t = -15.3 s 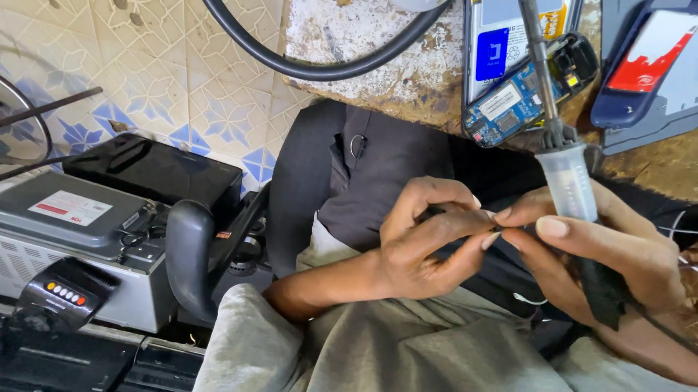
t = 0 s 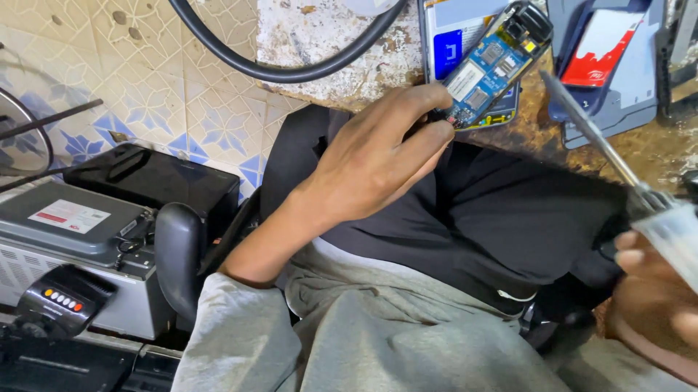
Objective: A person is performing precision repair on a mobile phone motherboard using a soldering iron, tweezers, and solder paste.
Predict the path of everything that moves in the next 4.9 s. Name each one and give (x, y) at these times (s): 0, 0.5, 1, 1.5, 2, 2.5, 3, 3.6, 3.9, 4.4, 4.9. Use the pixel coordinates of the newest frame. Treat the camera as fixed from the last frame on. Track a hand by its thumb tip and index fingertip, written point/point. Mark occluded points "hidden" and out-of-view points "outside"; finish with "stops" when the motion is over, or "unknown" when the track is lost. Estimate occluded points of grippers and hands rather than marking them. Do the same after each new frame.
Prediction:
soldering iron with translucent grip: hidden (544, 58) (531, 51) (525, 59) (522, 63) stops
opened phone with blue motherboard: (493, 65) (474, 63) (473, 78) stops
left hand: (444, 135)/(442, 126) (424, 128)/(419, 128) (434, 141)/(426, 142) (432, 148)/(430, 149) (444, 167)/(428, 141) (435, 149)/(434, 140) (437, 149)/(435, 142) (436, 159)/(429, 143) (427, 152)/(427, 151) (431, 155)/(427, 141) (428, 144)/(423, 147)

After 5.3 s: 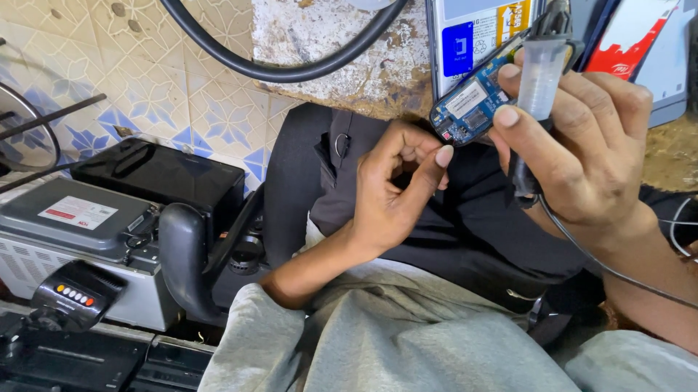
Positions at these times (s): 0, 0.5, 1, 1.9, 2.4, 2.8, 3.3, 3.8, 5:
soldering iron with translucent grip: (541, 71) (542, 76) (553, 85) (493, 101) (474, 119) (539, 102) (519, 104) (520, 105) (537, 117)
opened phone with blue motherboard: (487, 89) (484, 94) (491, 98) (504, 90) (498, 92) (490, 96) (498, 93) (503, 92) (518, 96)
left hand: (443, 151)/(434, 161) (442, 155)/(431, 164) (437, 155)/(434, 155) (432, 161)/(436, 152) (432, 164)/(433, 153) (439, 153)/(437, 158) (451, 165)/(442, 158) (450, 156)/(453, 161) (455, 157)/(448, 148)
right hand: (494, 135)/(503, 118) (494, 139)/(503, 122) (498, 142)/(516, 133) (470, 142)/(462, 148) (453, 144)/(441, 158) (491, 161)/(494, 149) (491, 148)/(485, 146) (494, 143)/(489, 146) (506, 154)/(503, 161)

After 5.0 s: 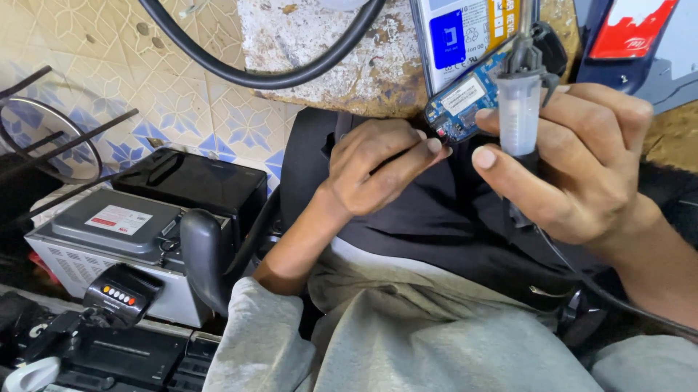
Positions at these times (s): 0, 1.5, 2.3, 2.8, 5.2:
soldering iron with translucent grip: (519, 108) (681, 297) (581, 24) (584, 41) hidden
opened phone with blue motherboard: (487, 89) (550, 150) (496, 85) (495, 82) (508, 103)
left hand: (444, 152)/(433, 144) (559, 23)/(531, 69) (402, 181)/(398, 140) (395, 177)/(391, 151) (418, 173)/(426, 156)
right hand: (492, 147)/(484, 155) (631, 302)/(637, 325) (505, 113)/(523, 76) (509, 120)/(532, 97) unknown

